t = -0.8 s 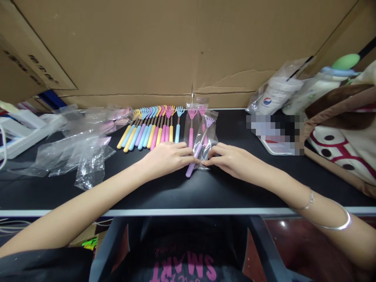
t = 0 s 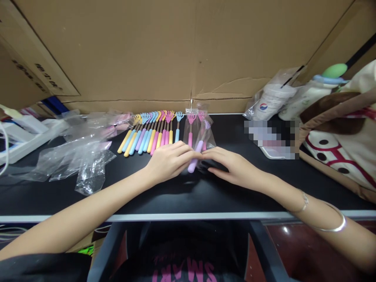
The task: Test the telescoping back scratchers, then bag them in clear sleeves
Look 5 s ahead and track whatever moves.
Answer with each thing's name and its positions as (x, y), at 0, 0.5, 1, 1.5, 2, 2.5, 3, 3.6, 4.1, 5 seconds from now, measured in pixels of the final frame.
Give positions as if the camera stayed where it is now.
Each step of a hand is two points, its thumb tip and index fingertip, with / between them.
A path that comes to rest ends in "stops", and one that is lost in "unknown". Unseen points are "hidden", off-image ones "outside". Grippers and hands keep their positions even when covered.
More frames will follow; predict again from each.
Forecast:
purple back scratcher in clear sleeve: (201, 144) (206, 144) (210, 143) (209, 140) (204, 135) (197, 137) (197, 136) (200, 136) (202, 137) (199, 139)
left hand: (193, 159)/(200, 156) (196, 167)/(208, 156) (197, 159)/(208, 157) (199, 162)/(205, 162) (198, 157)/(206, 155) (199, 153)/(201, 152) (199, 148)/(200, 150) (196, 145)/(197, 148) (197, 152)/(199, 151) (193, 156)/(193, 154)
right hand: (210, 168)/(198, 160) (211, 159)/(194, 158) (210, 151)/(203, 160) (205, 162)/(200, 163) (205, 154)/(202, 136) (201, 149)/(199, 136) (201, 147)/(201, 143) (199, 150)/(204, 144) (205, 149)/(205, 145) (207, 153)/(200, 148)

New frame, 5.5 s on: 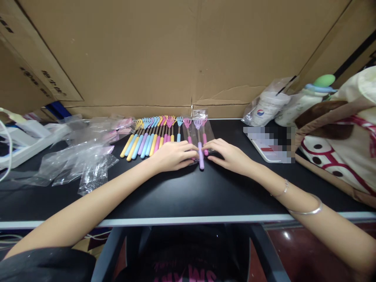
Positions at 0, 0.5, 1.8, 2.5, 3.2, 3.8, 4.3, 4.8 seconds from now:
clear plastic sleeve with hang tab: hidden hidden hidden (80, 153) (86, 152) (106, 135) (135, 110) (206, 146)
left hand: (194, 161)/(196, 158) (188, 151)/(185, 152) (183, 151)/(183, 152) (93, 151)/(93, 143) (86, 142)/(85, 143) unknown
right hand: (209, 156)/(202, 152) (220, 148)/(215, 146) (220, 155)/(214, 149) (220, 156)/(214, 149) (221, 156)/(214, 150) (221, 156)/(214, 150) (219, 149)/(214, 141) (216, 149)/(214, 150)

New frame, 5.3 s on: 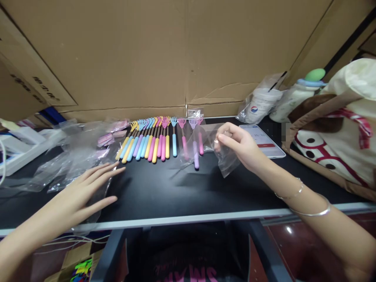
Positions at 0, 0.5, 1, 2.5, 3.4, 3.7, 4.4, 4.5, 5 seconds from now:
clear plastic sleeve with hang tab: (209, 145) (203, 149) (201, 148) (201, 162) (193, 155) (193, 153) (180, 129) (174, 131) (160, 129)
long clear plastic sleeve: (100, 188) (96, 180) (74, 136) hidden hidden hidden hidden hidden hidden
left hand: (114, 192)/(124, 168) (85, 199)/(100, 182) (47, 155)/(59, 143) (193, 162)/(191, 162) (177, 153)/(178, 153) (174, 153)/(175, 154) (179, 139)/(173, 140) (178, 139)/(173, 137) (177, 138)/(174, 139)
right hand: (216, 135)/(219, 138) (210, 142)/(213, 143) (207, 149)/(210, 149) (205, 159)/(203, 156) (218, 150)/(217, 148) (218, 147)/(218, 145) (230, 120)/(225, 121) (224, 125)/(220, 126) (205, 151)/(204, 147)

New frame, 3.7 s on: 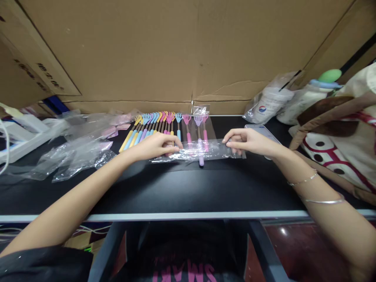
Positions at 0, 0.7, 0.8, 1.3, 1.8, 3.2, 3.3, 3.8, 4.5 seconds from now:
clear plastic sleeve with hang tab: (199, 150) (188, 125) (181, 126) (167, 124) (167, 155) (175, 157) (176, 157) (174, 149) (182, 157)
left hand: (179, 150)/(179, 151) (186, 135)/(179, 136) (185, 135)/(179, 133) (184, 134)/(180, 135) (199, 185)/(206, 185) (195, 163)/(199, 147) (195, 164)/(199, 148) (195, 163)/(205, 151) (198, 166)/(204, 153)
right hand: (225, 146)/(224, 143) (240, 118)/(233, 119) (233, 123)/(228, 124) (212, 149)/(211, 144) (225, 135)/(226, 136) (208, 156)/(208, 142) (206, 158)/(206, 146) (205, 160)/(204, 154) (210, 153)/(208, 155)

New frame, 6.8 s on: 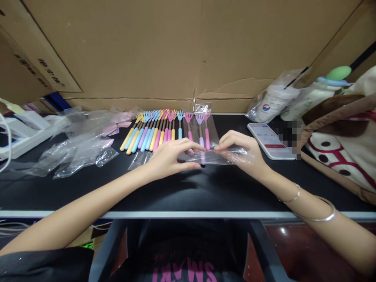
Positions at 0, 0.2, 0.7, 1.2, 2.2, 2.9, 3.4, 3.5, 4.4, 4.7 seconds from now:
blue back scratcher: (180, 130) (180, 130) (180, 130) (180, 130) hidden (196, 123) (183, 141) (181, 145) (178, 143) (184, 140)
clear plastic sleeve with hang tab: (194, 155) (191, 155) (183, 147) (170, 122) (167, 121) (174, 128) (176, 130) (177, 130) (175, 125) (176, 127)
left hand: (201, 166)/(203, 152) (201, 165)/(202, 152) (192, 147)/(192, 141) (173, 123)/(174, 118) (173, 123)/(173, 117) (178, 134)/(180, 121) (180, 135)/(183, 124) (180, 135)/(183, 125) (176, 127)/(178, 121) (176, 130)/(180, 123)
right hand: (217, 151)/(218, 153) (217, 149)/(217, 150) (225, 137)/(224, 135) (195, 136)/(192, 137) unknown

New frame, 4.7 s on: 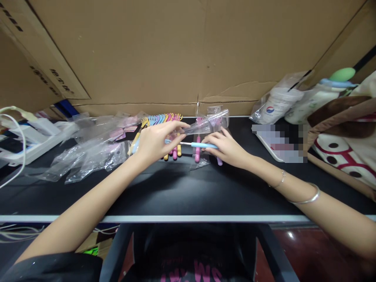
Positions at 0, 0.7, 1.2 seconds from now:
blue back scratcher: (190, 144) (202, 131) (218, 132)
clear plastic sleeve with hang tab: (183, 132) (185, 136) (184, 139)
left hand: (184, 135)/(187, 128) (186, 140)/(188, 134) (187, 142)/(190, 138)
right hand: (205, 148)/(202, 146) (215, 137)/(212, 139) (231, 139)/(229, 137)

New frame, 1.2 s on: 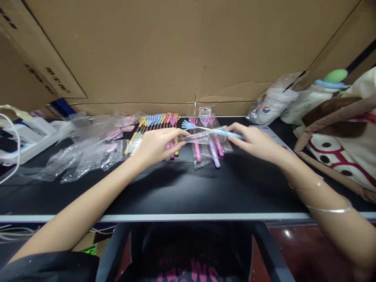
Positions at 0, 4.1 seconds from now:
blue back scratcher: (214, 132) (208, 171)
clear plastic sleeve with hang tab: (181, 139) (174, 152)
left hand: (184, 141)/(187, 137) (189, 152)/(190, 148)

